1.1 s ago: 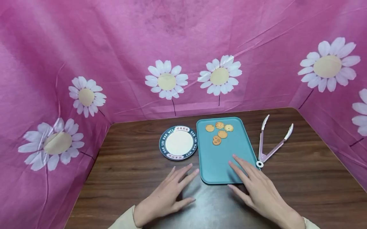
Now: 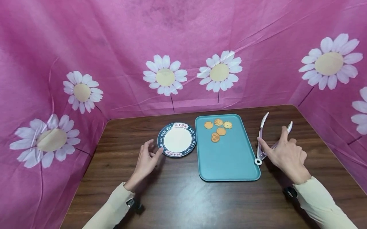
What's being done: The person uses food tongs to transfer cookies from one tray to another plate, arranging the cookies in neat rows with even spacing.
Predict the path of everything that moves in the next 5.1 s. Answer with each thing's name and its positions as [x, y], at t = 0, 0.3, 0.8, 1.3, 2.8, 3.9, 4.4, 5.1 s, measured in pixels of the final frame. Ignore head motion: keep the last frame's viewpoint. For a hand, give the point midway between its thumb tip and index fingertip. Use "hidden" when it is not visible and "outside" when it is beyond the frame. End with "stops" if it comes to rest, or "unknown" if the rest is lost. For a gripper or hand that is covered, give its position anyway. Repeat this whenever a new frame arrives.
white and pink food tongs: [268, 140] [268, 140] [268, 139] [269, 138] [252, 140] [244, 148] [242, 146] [239, 144]
right hand: [280, 134] [278, 131] [275, 131] [277, 130] [256, 139] [248, 148] [246, 146] [242, 145]

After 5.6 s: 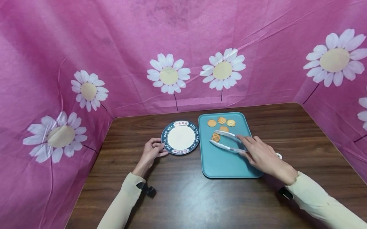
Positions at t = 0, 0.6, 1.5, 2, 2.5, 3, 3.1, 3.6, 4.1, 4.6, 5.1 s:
white and pink food tongs: [241, 145] [241, 146] [235, 140] [226, 136] [214, 134] [205, 132] [204, 132] [198, 132] [194, 132] stops
pretzel-shaped cookie: [216, 137] [216, 137] [210, 133] [200, 131] [190, 131] [184, 130] [183, 130] [176, 131] [173, 132] stops
right hand: [244, 145] [244, 146] [237, 141] [226, 137] [214, 134] [206, 132] [205, 132] [198, 132] [194, 132] stops

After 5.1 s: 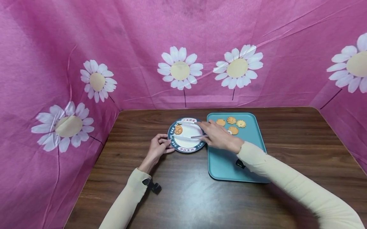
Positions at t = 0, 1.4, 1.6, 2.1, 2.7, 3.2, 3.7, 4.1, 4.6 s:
white and pink food tongs: [201, 130] [233, 132] [237, 134] [247, 136] [252, 137] [256, 140] stops
right hand: [201, 132] [234, 133] [239, 134] [250, 135] [257, 137] [262, 139] [264, 141] stops

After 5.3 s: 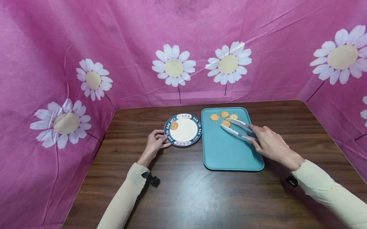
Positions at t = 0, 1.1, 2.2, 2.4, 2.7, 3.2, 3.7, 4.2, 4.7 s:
white and pink food tongs: [248, 133] [239, 131] [225, 128] [222, 128] [218, 128] [213, 128] [207, 127] stops
round golden cookie: [226, 123] [216, 122] [200, 120] [198, 121] [194, 122] [190, 123] [185, 124] stops
right hand: [254, 133] [244, 131] [226, 128] [223, 127] [218, 128] [212, 127] [207, 127] stops

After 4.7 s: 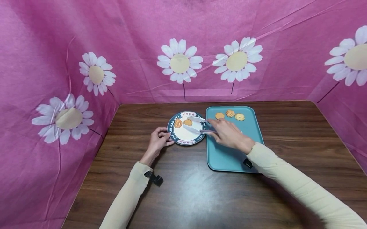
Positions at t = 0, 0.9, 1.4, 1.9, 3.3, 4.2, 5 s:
white and pink food tongs: [210, 127] [210, 126] [216, 125] [225, 125] [246, 122] [252, 121] [253, 122]
right hand: [211, 127] [211, 127] [215, 125] [226, 124] [249, 122] [256, 120] [257, 121]

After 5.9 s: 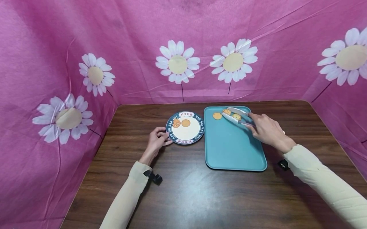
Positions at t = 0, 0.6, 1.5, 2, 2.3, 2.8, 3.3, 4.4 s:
white and pink food tongs: [249, 121] [246, 119] [233, 124] [227, 125] [224, 125] [222, 125] [220, 125] [217, 124]
ridged swirl cookie: [227, 112] [223, 112] [209, 117] [202, 119] [200, 120] [198, 121] stops
right hand: [253, 120] [249, 120] [235, 125] [228, 125] [225, 126] [222, 126] [220, 125] [220, 125]

